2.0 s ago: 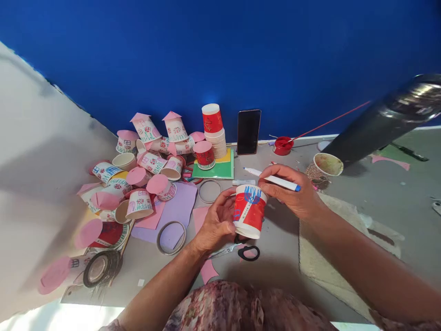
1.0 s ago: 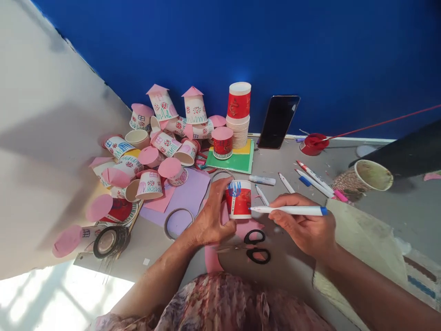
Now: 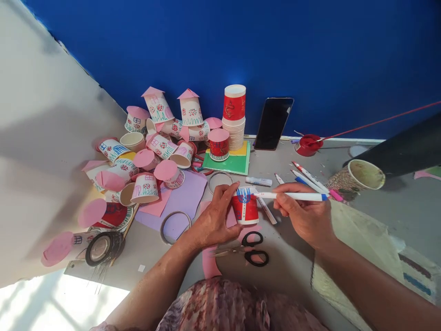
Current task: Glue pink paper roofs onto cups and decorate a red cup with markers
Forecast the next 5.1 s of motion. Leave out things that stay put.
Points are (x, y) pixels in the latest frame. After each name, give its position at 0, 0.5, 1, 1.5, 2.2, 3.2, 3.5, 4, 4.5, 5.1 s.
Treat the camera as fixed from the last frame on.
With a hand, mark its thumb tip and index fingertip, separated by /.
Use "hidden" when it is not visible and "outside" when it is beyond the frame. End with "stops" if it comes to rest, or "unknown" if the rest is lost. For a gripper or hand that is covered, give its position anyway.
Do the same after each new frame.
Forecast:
white marker with blue end: (291, 196) (283, 186) (281, 188) (280, 218) (279, 216) (278, 216) (278, 217) (278, 222) stops
left hand: (239, 227)/(241, 183) (238, 227)/(242, 184) (246, 225)/(242, 184) (239, 217)/(235, 181) stops
right hand: (273, 194)/(271, 197) (272, 186)/(267, 179) (268, 189)/(264, 184) (260, 214)/(258, 215) (261, 212)/(261, 213) (261, 211)/(261, 214) (262, 213)/(261, 216) (260, 217)/(260, 221) stops

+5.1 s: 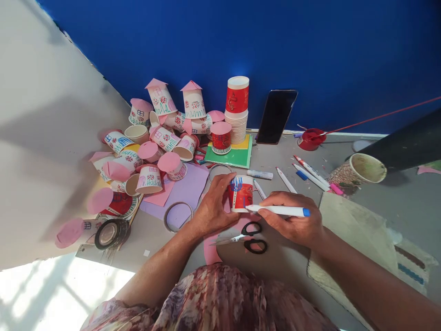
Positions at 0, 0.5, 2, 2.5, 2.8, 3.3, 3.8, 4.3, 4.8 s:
white marker with blue end: (278, 210) (280, 204) (289, 205) (289, 210) (288, 211) (287, 211) (287, 210) (292, 206) (289, 206)
left hand: (240, 209)/(238, 175) (244, 212)/(241, 176) (249, 215)/(237, 174) (248, 212)/(235, 173) (248, 211)/(234, 173) (247, 210)/(236, 174) (250, 215)/(238, 176) stops
right hand: (261, 205)/(260, 209) (263, 200)/(262, 204) (270, 199)/(270, 204) (269, 204)/(269, 209) (269, 205)/(268, 211) (266, 205)/(265, 210) (266, 204)/(265, 210) (272, 200)/(272, 205) (268, 198)/(268, 205)

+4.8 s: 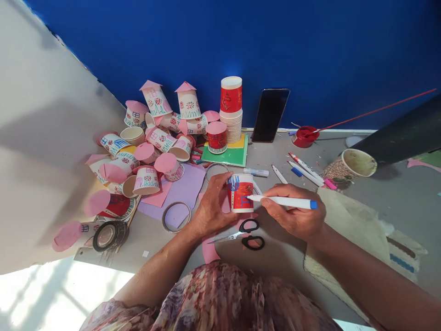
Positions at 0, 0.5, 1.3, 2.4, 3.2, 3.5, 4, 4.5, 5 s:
red paper cup with blue drawings: (241, 193) (239, 192) (239, 191) (241, 195) (236, 183) (234, 190) (236, 193) (236, 187) (235, 185)
white marker with blue end: (283, 201) (280, 206) (275, 213) (297, 184) (286, 229) (278, 263) (292, 213) (291, 207) (295, 174)
left hand: (248, 213)/(235, 174) (250, 213)/(235, 174) (243, 208)/(232, 173) (243, 214)/(235, 174) (242, 204)/(220, 171) (245, 206)/(224, 176) (246, 213)/(227, 173) (240, 203)/(222, 171) (239, 199)/(221, 170)
right hand: (263, 195)/(263, 201) (260, 199)/(261, 205) (258, 205)/(257, 211) (272, 178)/(267, 172) (255, 197)/(258, 193) (252, 213)/(248, 211) (259, 191)/(261, 186) (257, 193)/(253, 192) (267, 180)/(266, 158)

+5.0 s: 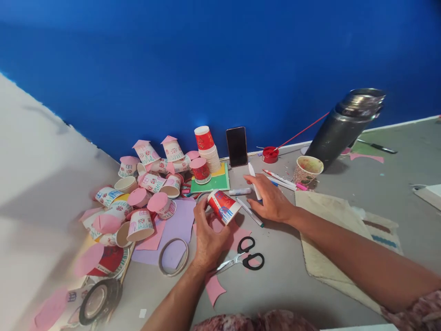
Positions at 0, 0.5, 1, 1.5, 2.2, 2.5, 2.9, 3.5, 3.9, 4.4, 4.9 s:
red paper cup with blue drawings: (223, 207) (216, 206) (215, 205) (214, 204) (217, 207) (228, 209) (230, 209) (230, 218) (226, 215) (220, 212) (222, 215)
white marker with green end: (250, 212) (250, 212) (250, 212) (245, 208) (249, 194) (245, 182) (241, 187) (237, 197) (236, 194) (249, 210) (251, 218)
left hand: (230, 219)/(208, 197) (226, 218)/(201, 198) (227, 213)/(203, 197) (223, 215)/(200, 197) (220, 224)/(204, 195) (225, 231)/(217, 191) (228, 231)/(220, 192) (236, 243)/(223, 196) (231, 234)/(219, 198) (226, 227)/(215, 195) (224, 234)/(219, 197)
right hand: (251, 197)/(242, 178) (249, 192)/(244, 188) (254, 193)/(249, 187) (247, 206)/(251, 204) (248, 200)/(243, 195) (246, 220)/(241, 186) (240, 233)/(233, 189) (243, 242)/(229, 199) (242, 237)/(229, 194) (246, 215)/(238, 213) (243, 220)/(243, 221)

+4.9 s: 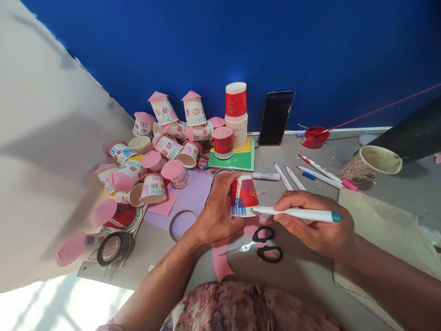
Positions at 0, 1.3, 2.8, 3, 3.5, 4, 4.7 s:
white marker with green end: (296, 213) (290, 214) (288, 213) (291, 218) (299, 213) (303, 206) (310, 196)
left hand: (242, 217)/(246, 176) (249, 219)/(249, 179) (247, 221)/(253, 183) (246, 220)/(251, 182) (251, 221)/(246, 180) (248, 222)/(243, 178) (245, 214)/(237, 170)
right hand: (276, 211)/(276, 212) (273, 215)/(273, 220) (272, 212)/(274, 218) (272, 214)/(274, 221) (282, 210)/(283, 217) (289, 204)/(290, 213) (291, 196)/(291, 202)

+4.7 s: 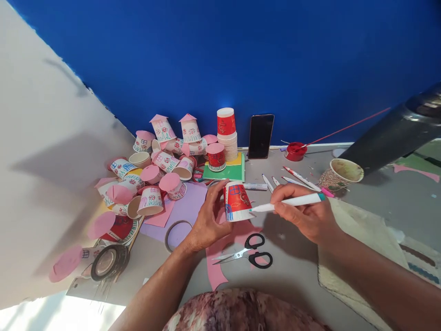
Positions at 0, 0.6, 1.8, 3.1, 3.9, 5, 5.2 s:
red paper cup with blue drawings: (238, 201) (239, 209) (244, 207) (249, 206) (245, 206) (240, 204) (241, 205)
white marker with green end: (289, 203) (278, 221) (291, 211) (271, 193) (267, 192) (277, 214) (277, 215)
left hand: (237, 222)/(228, 182) (248, 231)/(240, 192) (245, 232)/(235, 191) (254, 238)/(237, 188) (237, 224)/(237, 188) (241, 223)/(239, 185) (244, 225)/(240, 186)
right hand: (272, 203)/(273, 208) (262, 221)/(262, 225) (275, 210)/(275, 216) (258, 233)/(253, 181) (254, 227)/(250, 182) (260, 216)/(259, 217) (261, 217)/(260, 220)

